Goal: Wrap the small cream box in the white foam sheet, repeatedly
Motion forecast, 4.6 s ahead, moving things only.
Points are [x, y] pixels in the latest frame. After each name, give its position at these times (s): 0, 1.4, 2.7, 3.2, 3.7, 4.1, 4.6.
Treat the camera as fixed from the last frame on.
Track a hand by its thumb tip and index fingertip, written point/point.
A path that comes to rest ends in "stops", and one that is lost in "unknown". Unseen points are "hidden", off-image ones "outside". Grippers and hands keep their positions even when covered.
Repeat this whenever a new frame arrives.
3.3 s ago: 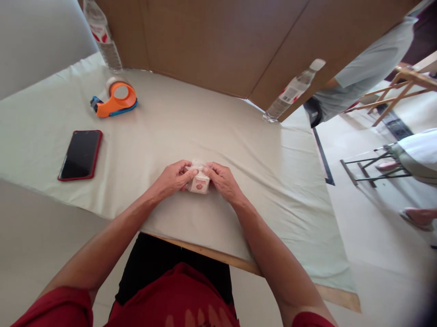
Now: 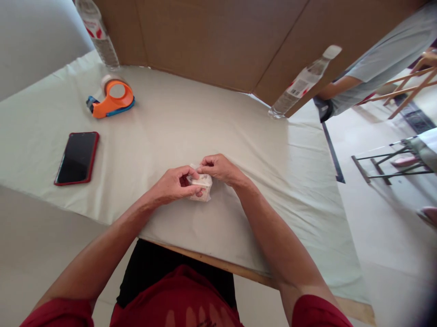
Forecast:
small cream box with red logo: [201, 189] [199, 185] [195, 180] stops
left hand: [200, 190]/[197, 180] [200, 184]/[195, 158] [197, 176]/[200, 173] [191, 175]/[193, 166] [180, 164]/[182, 161] [179, 167]/[184, 165] [175, 163]/[181, 162]
right hand: [198, 170]/[202, 171] [200, 180]/[198, 163] [200, 179]/[194, 174] [217, 173]/[212, 169] [224, 165]/[222, 163] [225, 165]/[220, 163] [223, 165]/[218, 163]

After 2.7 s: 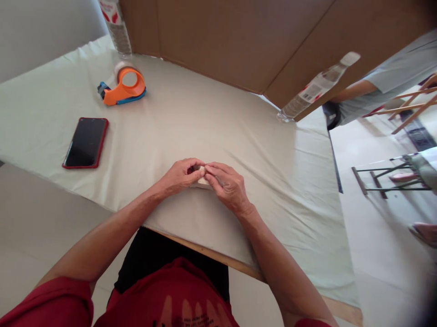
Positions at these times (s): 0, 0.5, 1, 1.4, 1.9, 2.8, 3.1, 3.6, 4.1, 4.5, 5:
small cream box with red logo: [203, 175] [206, 177] [206, 177] [206, 177] [206, 177] [206, 177] [206, 177] [206, 177] [207, 178] [209, 178] [202, 185]
white foam wrapping sheet: [202, 177] [204, 179] [204, 179] [204, 179] [204, 179] [204, 179] [204, 179] [204, 179] [205, 179] [209, 173] [211, 173]
left hand: [206, 171]/[207, 169] [200, 170]/[202, 161] [190, 158]/[191, 155] [187, 161]/[192, 159] [184, 157]/[189, 156] [180, 163]/[186, 158] [180, 162]/[186, 157] [190, 151]/[196, 146] [202, 167]/[211, 152] [210, 176]/[213, 149] [215, 160]/[208, 167]
right hand: [208, 174]/[202, 170] [226, 170]/[221, 166] [232, 164]/[230, 161] [233, 164]/[228, 162] [231, 163]/[225, 161] [273, 212]/[285, 206] [324, 262]/[333, 263] [273, 212]/[268, 199] [208, 169]/[206, 169] [217, 151]/[216, 157] [238, 134]/[232, 143]

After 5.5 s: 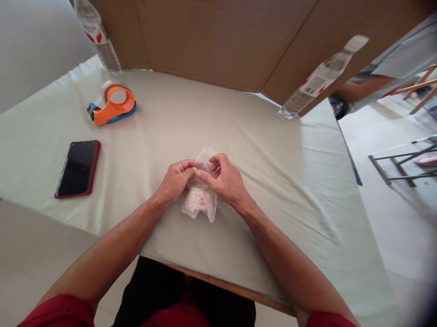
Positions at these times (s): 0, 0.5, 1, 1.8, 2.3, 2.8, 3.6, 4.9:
small cream box with red logo: [199, 199] [203, 190] [205, 185] [210, 177] [208, 177] [208, 177] [262, 179] [277, 199]
white foam wrapping sheet: [201, 186] [208, 174] [215, 169] [213, 163] [213, 163] [210, 178] stops
left hand: [202, 171]/[204, 167] [191, 163]/[191, 158] [188, 157]/[184, 150] [186, 156]/[182, 162] [190, 163]/[189, 147] [191, 179]/[196, 174] [209, 200]/[205, 160] [198, 177]/[190, 155]
right hand: [196, 173]/[209, 165] [226, 153]/[226, 164] [222, 156]/[222, 161] [235, 150]/[234, 154] [227, 158]/[223, 161] [213, 208]/[219, 217] [253, 188]/[256, 171] [216, 170]/[219, 157]

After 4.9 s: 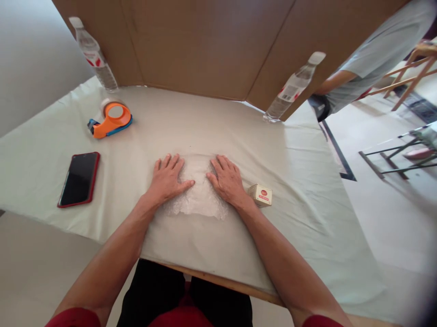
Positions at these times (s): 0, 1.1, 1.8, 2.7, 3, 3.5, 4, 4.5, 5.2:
small cream box with red logo: [262, 195] [262, 195] [212, 175] [197, 176] [198, 177] [198, 177] [197, 177] [195, 182] [196, 182]
white foam wrapping sheet: [198, 184] [198, 184] [198, 184] [198, 184] [198, 184] [194, 175] [194, 166] [192, 181] [192, 179]
left hand: [191, 180]/[184, 160] [201, 200]/[200, 178] [187, 175]/[187, 152] [187, 184]/[195, 162] [190, 183]/[197, 167] [192, 184]/[198, 167] [195, 179]/[191, 178] [193, 178]/[187, 183] [194, 177]/[187, 181]
right hand: [208, 173]/[210, 161] [214, 171]/[211, 160] [206, 183]/[209, 165] [198, 186]/[200, 168] [203, 186]/[205, 165] [205, 199]/[202, 203] [202, 174]/[204, 178] [197, 176]/[204, 182] [204, 175]/[203, 178]

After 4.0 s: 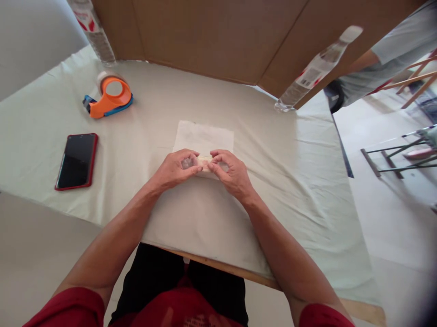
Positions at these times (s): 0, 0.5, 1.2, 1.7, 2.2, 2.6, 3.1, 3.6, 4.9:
white foam wrapping sheet: [204, 153] [201, 169] [202, 167] [198, 167] [197, 168] [199, 167] [198, 166] [202, 167] [219, 162]
left hand: [201, 167]/[197, 166] [200, 166]/[192, 171] [201, 166]/[193, 170] [184, 165]/[180, 169] [183, 161]/[176, 154] [185, 162]/[180, 156] [184, 162]/[180, 163] [182, 162]/[180, 163] [203, 167]/[206, 165]
right hand: [209, 163]/[211, 167] [204, 165]/[210, 171] [212, 164]/[210, 166] [198, 176]/[193, 164] [196, 175]/[192, 164] [196, 175]/[195, 165] [195, 175]/[195, 169] [194, 176]/[195, 170] [230, 163]/[227, 162]

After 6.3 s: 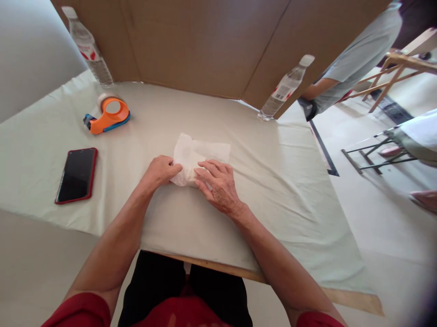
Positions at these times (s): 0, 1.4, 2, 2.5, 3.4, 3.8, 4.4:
small cream box with red logo: [197, 175] [198, 175] [200, 176] [205, 180] [202, 180] stops
white foam wrapping sheet: [199, 162] [208, 160] [209, 167] [207, 167] [201, 164] stops
left hand: [178, 168]/[174, 173] [188, 171]/[194, 167] [198, 175]/[199, 172] [200, 177]/[199, 173] [198, 177]/[197, 179] [192, 177]/[198, 177] [200, 176]/[200, 165]
right hand: [196, 180]/[193, 172] [194, 180]/[192, 166] [221, 185]/[229, 174] [213, 176]/[224, 158] [203, 171]/[206, 159] [204, 185]/[201, 164] [204, 185]/[198, 164]

